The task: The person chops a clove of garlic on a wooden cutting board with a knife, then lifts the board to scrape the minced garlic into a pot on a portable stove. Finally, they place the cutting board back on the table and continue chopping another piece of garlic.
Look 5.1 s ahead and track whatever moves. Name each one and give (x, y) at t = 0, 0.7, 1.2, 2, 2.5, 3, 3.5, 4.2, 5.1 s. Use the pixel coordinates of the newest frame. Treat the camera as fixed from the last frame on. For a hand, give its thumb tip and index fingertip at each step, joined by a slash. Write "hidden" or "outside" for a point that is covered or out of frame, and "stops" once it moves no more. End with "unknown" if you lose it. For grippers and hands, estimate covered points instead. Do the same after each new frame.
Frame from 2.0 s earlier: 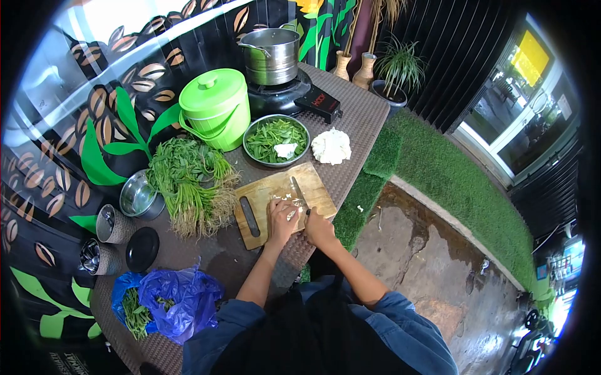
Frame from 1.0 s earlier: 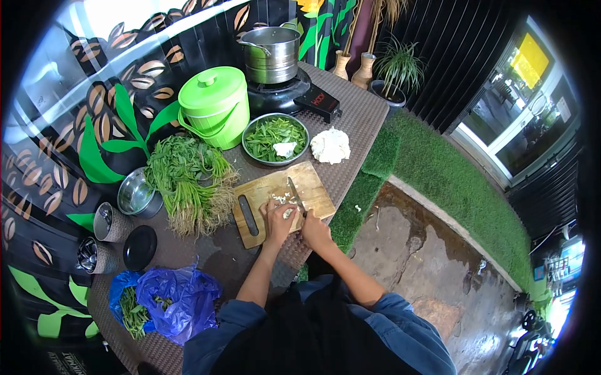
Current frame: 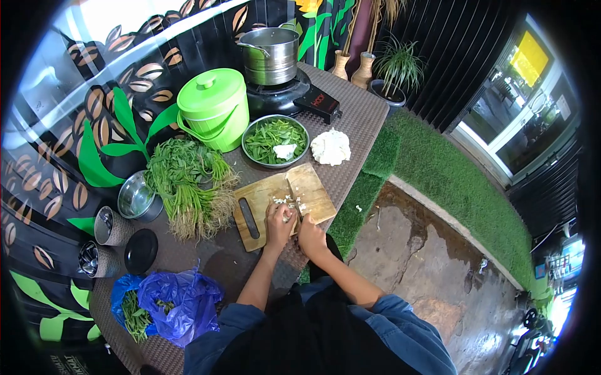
kitchen knife with black handle: (295, 200) (295, 199) (309, 191) (295, 202) (293, 200) (297, 202) (294, 200) stops
left hand: (293, 209)/(287, 212) (292, 211)/(286, 214) (292, 210)/(291, 207) (276, 200)/(279, 192) (281, 199)/(281, 192) (286, 199)/(285, 194) (289, 202)/(289, 200) stops
right hand: (298, 222)/(307, 220) (301, 220)/(310, 217) (321, 206)/(327, 201) (306, 219)/(314, 215) (303, 217)/(311, 214) (307, 219)/(315, 216) (302, 218)/(310, 216) (299, 224)/(305, 223) (300, 228)/(307, 225)

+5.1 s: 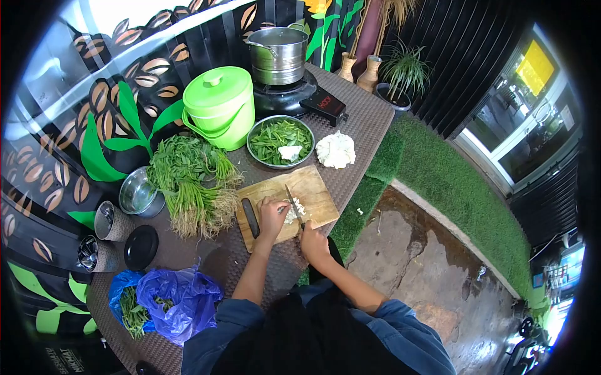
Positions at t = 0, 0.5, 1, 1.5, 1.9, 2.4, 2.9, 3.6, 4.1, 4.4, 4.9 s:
left hand: (290, 203)/(288, 201) (288, 203)/(286, 200) (292, 213)/(290, 202) (288, 210)/(288, 203) (289, 222)/(286, 210) (291, 218)/(287, 209) (290, 217)/(286, 209) (289, 216)/(287, 209) (288, 215)/(283, 208) stops
right hand: (303, 230)/(310, 228) (298, 230)/(306, 227) (301, 228)/(308, 223) (302, 224)/(308, 221) (302, 222)/(310, 218) (302, 219)/(309, 215) (300, 227)/(308, 224) (298, 224)/(308, 217) (300, 224)/(308, 219) stops

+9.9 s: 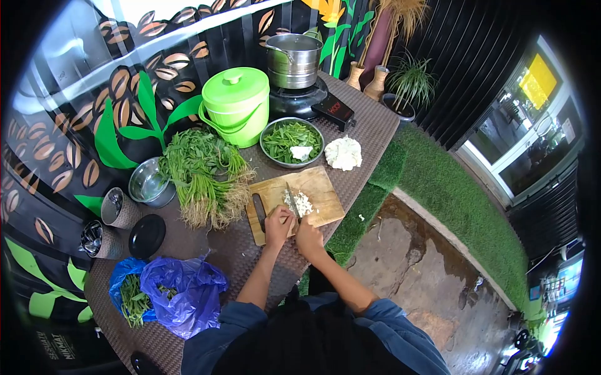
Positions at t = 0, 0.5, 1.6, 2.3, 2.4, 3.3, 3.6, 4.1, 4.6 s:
kitchen knife with black handle: (294, 203) (293, 200) (298, 200) (315, 194) (319, 195) (299, 198) (296, 198) stops
left hand: (293, 212)/(287, 210) (293, 213)/(288, 211) (292, 213)/(292, 209) (289, 206)/(288, 202) (284, 197)/(284, 191) (290, 208)/(291, 204) stops
right hand: (296, 222)/(306, 220) (298, 220)/(306, 217) (312, 220)/(318, 214) (322, 208)/(328, 207) (326, 209)/(334, 210) (304, 216)/(312, 212) (301, 222)/(308, 217) (299, 214)/(309, 212) (296, 221)/(305, 218)

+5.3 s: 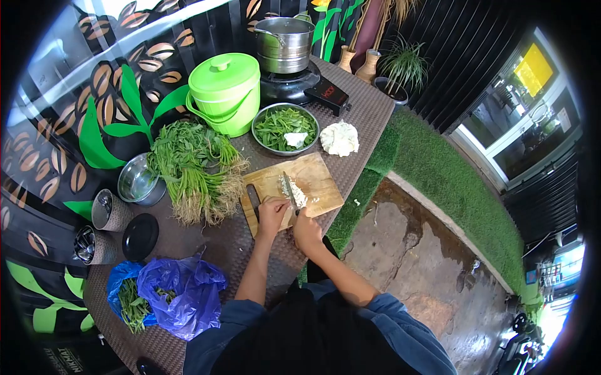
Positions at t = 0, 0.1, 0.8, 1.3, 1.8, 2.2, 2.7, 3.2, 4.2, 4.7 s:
kitchen knife with black handle: (291, 192) (290, 190) (290, 190) (286, 190) (289, 185) (295, 186) (298, 188) (298, 189) (307, 181) (298, 179)
left hand: (287, 202)/(288, 197) (287, 201)/(287, 196) (286, 200)/(285, 197) (286, 196)/(277, 195) (288, 198)/(282, 195) (295, 206)/(293, 198) (299, 206)/(299, 200) (301, 207)/(301, 199) (290, 202)/(292, 198) (285, 199)/(286, 194)
right hand: (294, 215)/(304, 211) (294, 211)/(304, 209) (295, 210)/(304, 208) (290, 212)/(300, 210) (299, 203)/(306, 201) (305, 202)/(311, 198) (312, 205)/(318, 201) (312, 208)/(317, 203) (315, 196)/(322, 195) (312, 182)/(314, 175)

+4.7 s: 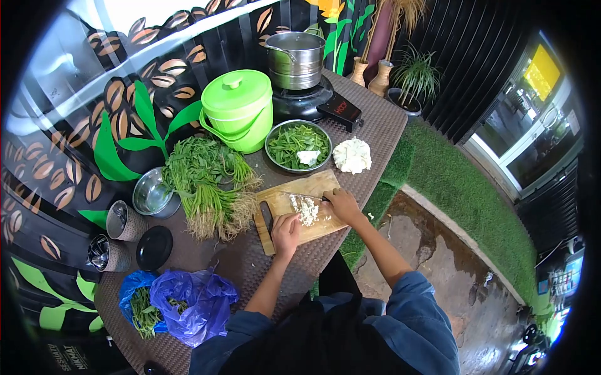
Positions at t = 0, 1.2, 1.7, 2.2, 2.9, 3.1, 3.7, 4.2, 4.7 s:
kitchen knife with black handle: (310, 197) (313, 203) (314, 201) (310, 207) (310, 208) (308, 204) stops
right hand: (324, 200)/(326, 194) (318, 223)/(326, 221) (318, 220)/(326, 217) (314, 228)/(322, 225) (314, 228)/(323, 222) (312, 226)/(321, 220) (309, 231)/(318, 228) (313, 225)/(319, 220) (310, 225)/(318, 221)

